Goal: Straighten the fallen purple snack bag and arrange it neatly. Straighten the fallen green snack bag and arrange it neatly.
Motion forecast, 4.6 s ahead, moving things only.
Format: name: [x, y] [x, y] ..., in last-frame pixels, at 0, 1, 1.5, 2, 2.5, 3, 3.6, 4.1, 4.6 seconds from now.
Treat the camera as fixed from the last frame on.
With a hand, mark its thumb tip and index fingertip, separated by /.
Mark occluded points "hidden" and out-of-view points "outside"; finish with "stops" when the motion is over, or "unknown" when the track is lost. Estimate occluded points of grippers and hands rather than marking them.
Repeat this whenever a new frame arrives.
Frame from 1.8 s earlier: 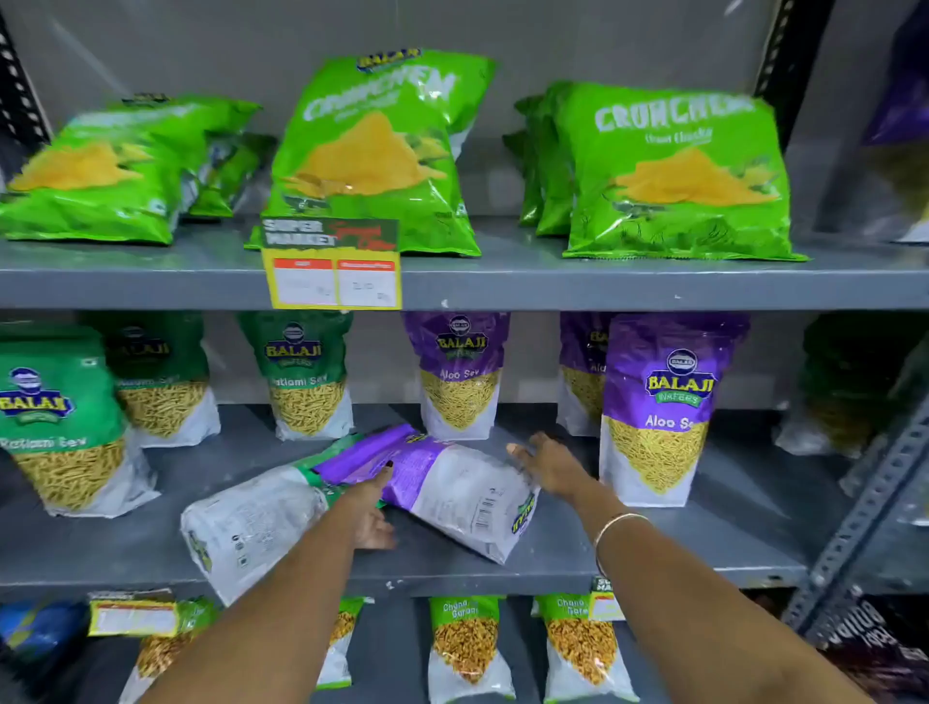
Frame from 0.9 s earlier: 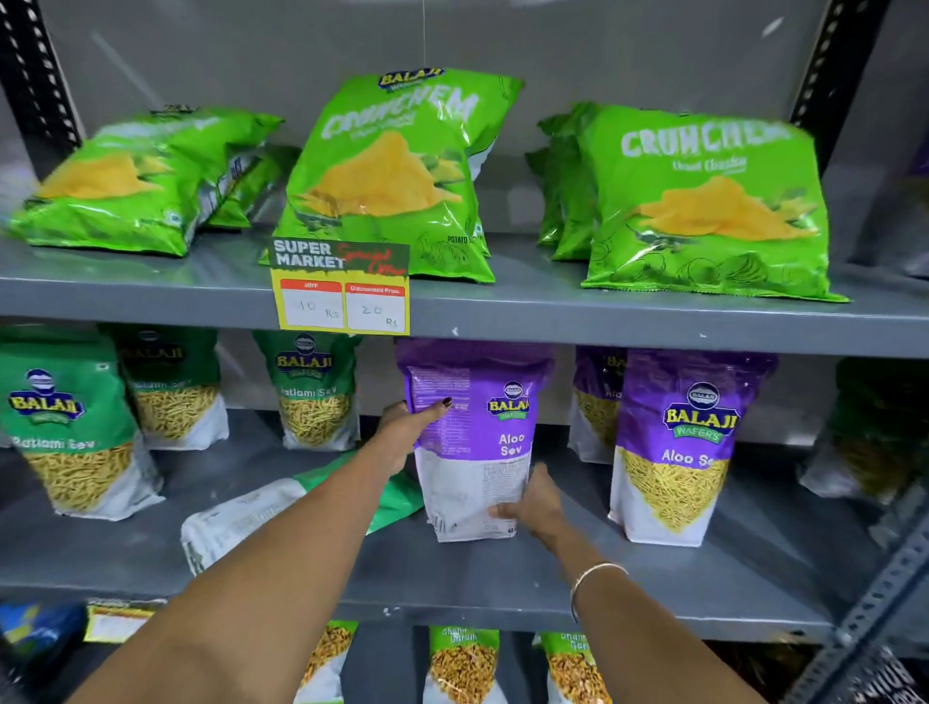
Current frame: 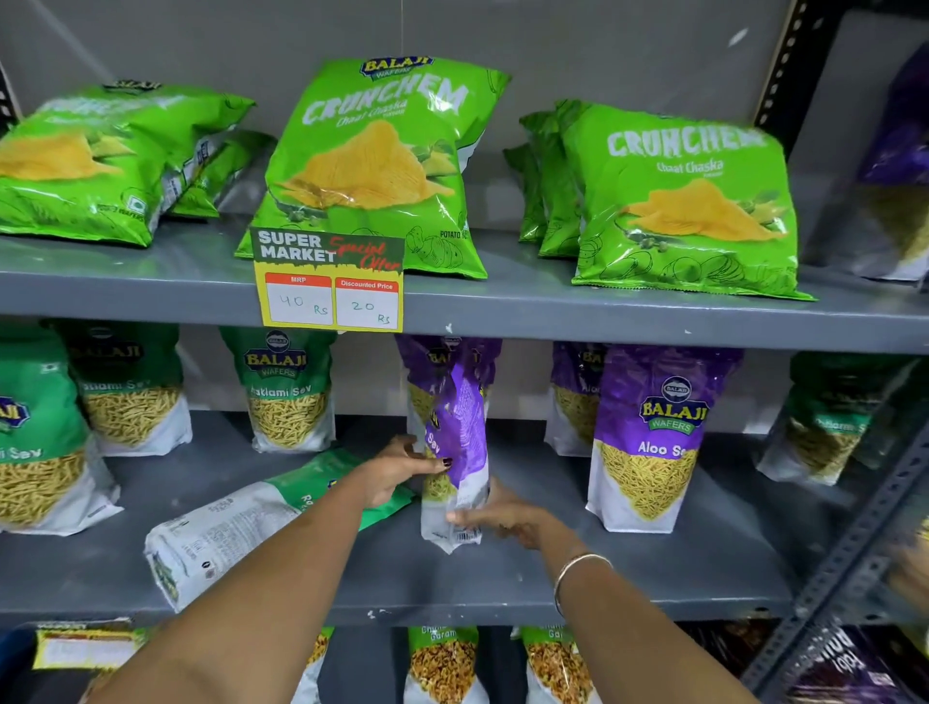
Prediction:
purple Aloo Sev snack bag: [456, 447] [462, 429] [476, 431] stops
green Ratlami Sev snack bag: [269, 523] [269, 523] [296, 528] [238, 533] [233, 463] [247, 423] [252, 433] [264, 434] [293, 428]
left hand: [444, 474]/[429, 451] [444, 472]/[414, 462] [341, 467]/[314, 457] [218, 522]/[200, 543] [197, 511]/[212, 476] [218, 506]/[219, 457] [207, 494]/[213, 478] [236, 446]/[239, 438] [253, 464]/[254, 446]
right hand: [437, 523]/[462, 487] [489, 484]/[491, 461] [461, 545]/[474, 536] [312, 510]/[303, 533] [275, 447]/[286, 443] [268, 437]/[294, 427] [275, 489]/[304, 469] [235, 493]/[291, 463] [300, 471]/[330, 445]

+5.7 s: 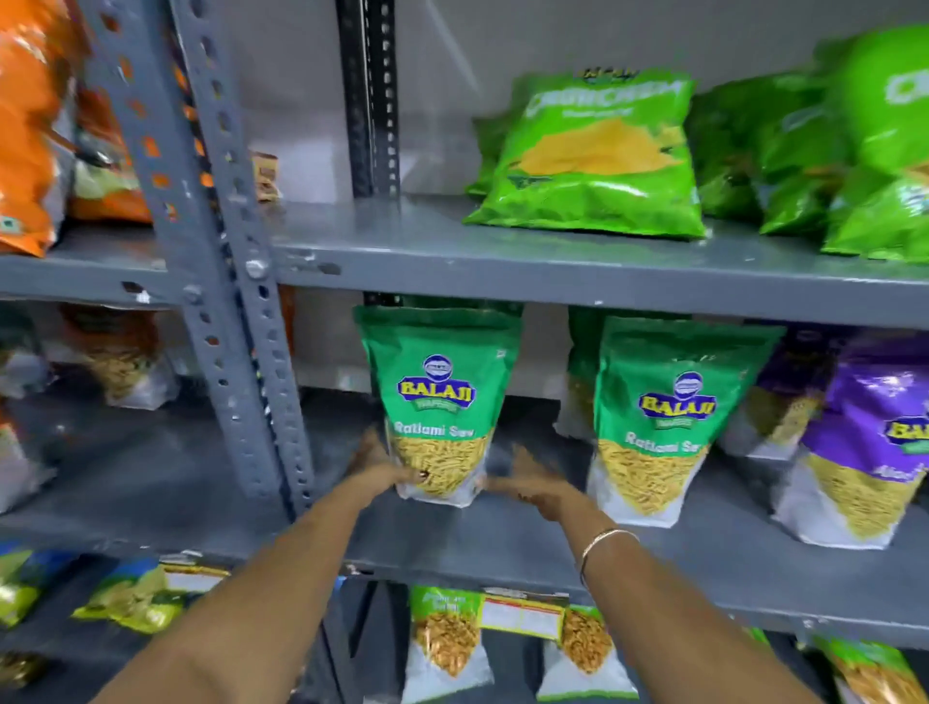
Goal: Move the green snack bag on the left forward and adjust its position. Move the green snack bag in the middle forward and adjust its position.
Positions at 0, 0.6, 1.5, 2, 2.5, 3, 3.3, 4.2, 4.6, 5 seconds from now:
purple Aloo Sev snack bag: [871, 443] [871, 443] [871, 443] [871, 443] [871, 443] [871, 443] [871, 443] [884, 455] outside outside
green Ratlami Sev snack bag: [668, 418] [668, 418] [668, 418] [634, 427] [638, 441] [662, 470] [651, 474] stops
green Ratlami Sev snack bag: [437, 404] [439, 435] [441, 453] [393, 457] stops
left hand: [417, 481]/[383, 450] [418, 525]/[392, 488] [404, 587]/[371, 544] [590, 518]/[553, 492] [615, 519]/[580, 496] [630, 558]/[595, 532] [637, 608]/[600, 606] [840, 534]/[788, 510] [888, 575]/[821, 546] [903, 592]/[830, 558]
right hand: [472, 486]/[498, 456] [442, 519]/[466, 478] [453, 552]/[494, 499] [636, 518]/[683, 493] [668, 532]/[669, 483] [699, 573]/[701, 507] [707, 570]/[721, 518] [900, 542]/[893, 512] outside/[924, 552] outside

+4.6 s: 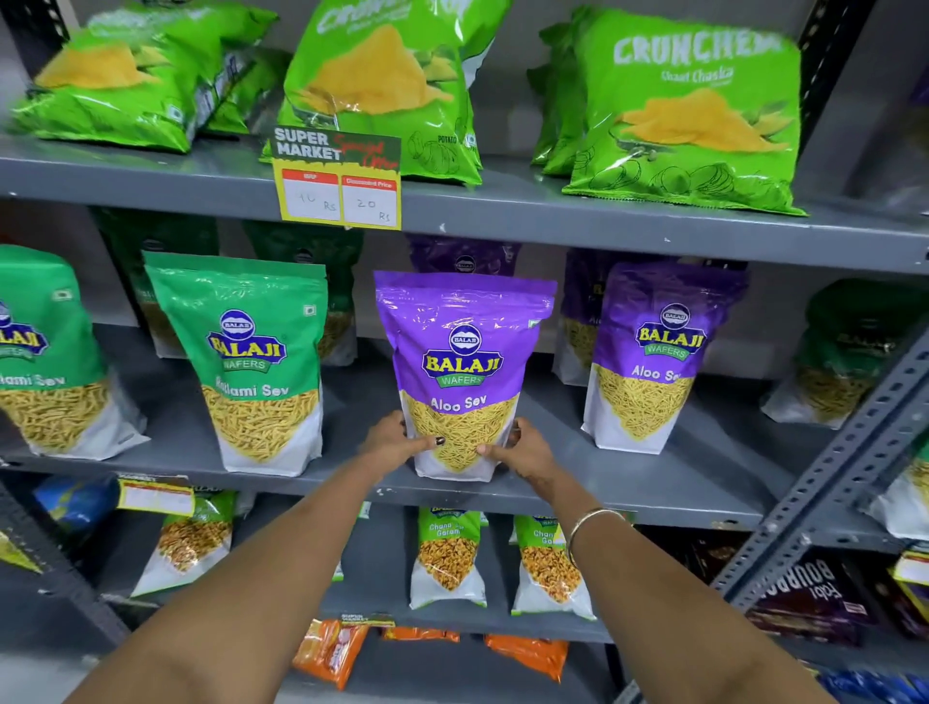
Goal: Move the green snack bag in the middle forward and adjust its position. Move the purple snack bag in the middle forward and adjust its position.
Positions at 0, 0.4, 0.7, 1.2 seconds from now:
left hand: [440, 442]/[421, 428] [437, 453]/[420, 436] [432, 500]/[408, 511] [600, 423]/[563, 398]
right hand: [476, 449]/[499, 429] [478, 459]/[496, 441] [499, 458]/[538, 434] [641, 419]/[662, 401]

